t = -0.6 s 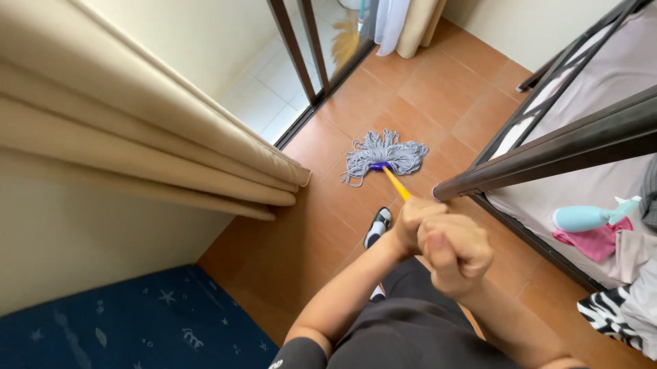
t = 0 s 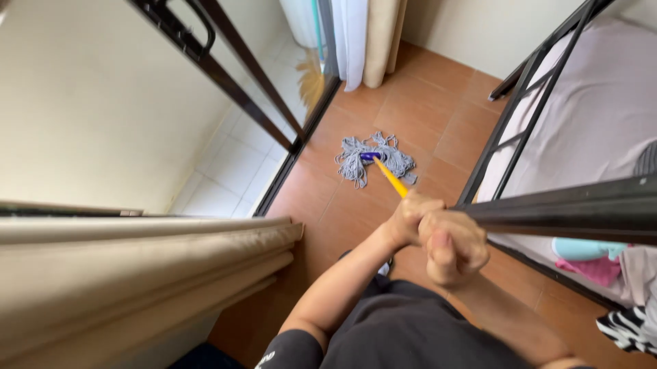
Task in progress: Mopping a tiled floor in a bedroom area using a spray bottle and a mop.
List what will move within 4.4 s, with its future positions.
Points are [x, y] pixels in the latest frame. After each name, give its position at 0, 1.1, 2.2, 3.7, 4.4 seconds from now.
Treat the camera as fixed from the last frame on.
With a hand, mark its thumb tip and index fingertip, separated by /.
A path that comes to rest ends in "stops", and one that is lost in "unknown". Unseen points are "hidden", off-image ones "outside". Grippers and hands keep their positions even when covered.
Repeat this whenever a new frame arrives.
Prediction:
string mop with yellow handle: [391, 177] [395, 33] [413, 61] [430, 102] [475, 296]
left hand: [448, 230]/[429, 220] [409, 118]/[387, 114] [398, 143]/[380, 131] [401, 180]/[398, 163] [412, 366]/[415, 335]
right hand: [440, 224]/[437, 245] [364, 63]/[367, 73] [357, 82]/[358, 99] [378, 126]/[358, 145] outside

